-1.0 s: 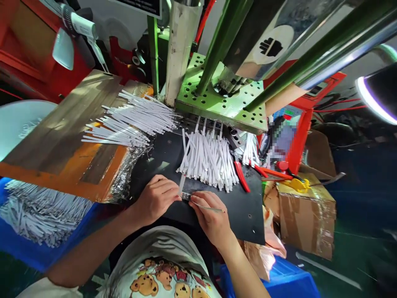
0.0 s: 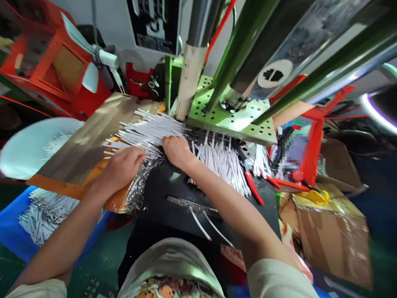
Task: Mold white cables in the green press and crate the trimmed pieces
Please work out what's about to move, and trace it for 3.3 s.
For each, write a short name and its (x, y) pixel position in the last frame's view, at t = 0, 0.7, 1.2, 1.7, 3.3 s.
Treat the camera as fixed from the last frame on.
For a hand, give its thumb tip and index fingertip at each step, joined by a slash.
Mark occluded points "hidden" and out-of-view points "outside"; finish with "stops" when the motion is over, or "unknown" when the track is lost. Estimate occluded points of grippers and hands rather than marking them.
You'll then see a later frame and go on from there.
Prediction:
slotted metal jig bar: (194, 206) (196, 206) (201, 210) (206, 215) (195, 211)
flat white cable: hidden (159, 226) (169, 219) (178, 213) (175, 224)
flat white cable: hidden (225, 237) hidden hidden (208, 238)
left hand: (142, 157)/(143, 158) (182, 203)/(188, 203) unknown
right hand: (169, 146)/(166, 145) (210, 215)/(210, 217) (207, 207)/(203, 207) (231, 236)/(232, 226) (257, 140)/(246, 133)

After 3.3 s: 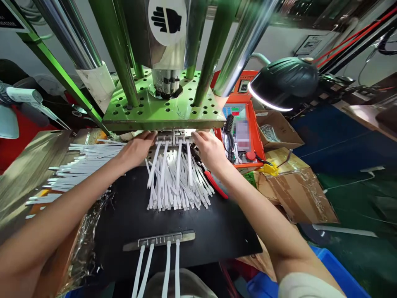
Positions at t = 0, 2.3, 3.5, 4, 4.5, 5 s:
slotted metal jig bar: (174, 139) (174, 246) (174, 246) (174, 246) (174, 246) (177, 245)
flat white cable: (153, 166) (154, 297) stops
flat white cable: (164, 164) (172, 296) stops
flat white cable: (179, 164) outside stops
flat white cable: (189, 164) (215, 282) stops
left hand: (153, 143)/(158, 133) (160, 133)/(166, 130) (111, 263)/(124, 243) (115, 261)/(124, 243) (139, 279)/(129, 247) (146, 250)/(153, 251)
right hand: (199, 139)/(190, 135) (181, 137)/(175, 130) unknown

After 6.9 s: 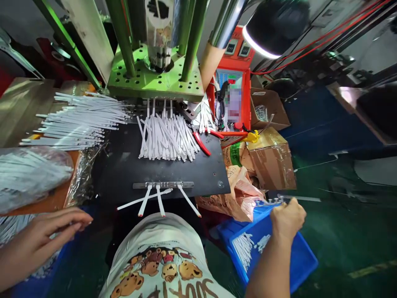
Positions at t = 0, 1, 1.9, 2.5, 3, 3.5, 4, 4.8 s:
flat white cable: (145, 201) (117, 217) hidden hidden hidden hidden hidden hidden
flat white cable: (160, 201) (134, 208) hidden hidden hidden hidden hidden hidden
flat white cable: hidden hidden hidden hidden (116, 142) (152, 194) (164, 199) (159, 192)
flat white cable: hidden hidden hidden hidden (195, 181) (183, 186) (180, 198) (175, 198)
left hand: (75, 232)/(88, 224) (125, 209)/(131, 219) (131, 162)/(134, 164) (86, 147)/(95, 149) (125, 147)/(137, 145) (159, 189)/(164, 187) (160, 189)/(162, 187) (100, 147)/(103, 148)
right hand: (279, 199)/(282, 194) (148, 196)/(142, 194) (157, 156)/(155, 156) (115, 133)/(118, 136) (179, 183)/(175, 182) (171, 189)/(170, 188) (173, 190)/(167, 189) (124, 116)/(122, 118)

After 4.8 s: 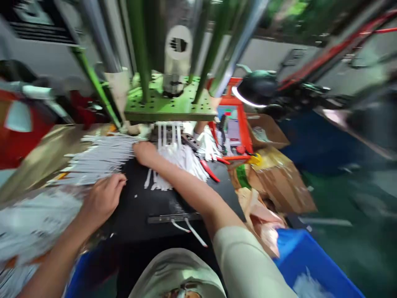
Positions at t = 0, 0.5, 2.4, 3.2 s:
slotted metal jig bar: (169, 123) (169, 123) (178, 154) (191, 204)
flat white cable: hidden (144, 163) (202, 233) hidden
white plastic runner scrap: hidden hidden (178, 150) (190, 202)
right hand: (141, 150)/(138, 152) (162, 171)/(161, 175) (203, 153)/(194, 151) (214, 201)/(202, 197)

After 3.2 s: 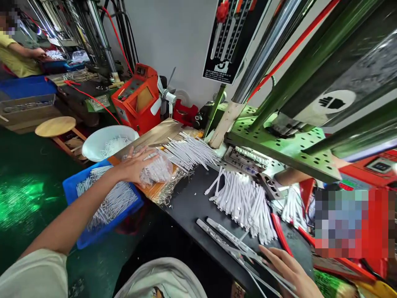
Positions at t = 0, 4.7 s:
left hand: (146, 184)/(159, 155) outside
right hand: (276, 270)/(258, 250) (331, 286)/(318, 269)

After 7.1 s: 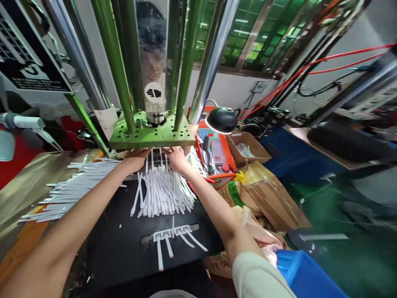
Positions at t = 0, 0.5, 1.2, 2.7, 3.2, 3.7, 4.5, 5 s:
white plastic runner scrap: (172, 230) (172, 230) (172, 230) (163, 229) (212, 212) (256, 233) hidden hidden
left hand: (147, 156)/(151, 150) (102, 285)/(116, 259) (96, 278)/(118, 254) (145, 211)/(155, 208) unknown
right hand: (169, 157)/(163, 152) (213, 249)/(204, 229) (216, 246)/(204, 228) (179, 199)/(171, 197) (224, 216)/(215, 206) (252, 237)/(247, 230) (171, 187)/(175, 182) (121, 191)/(121, 189)

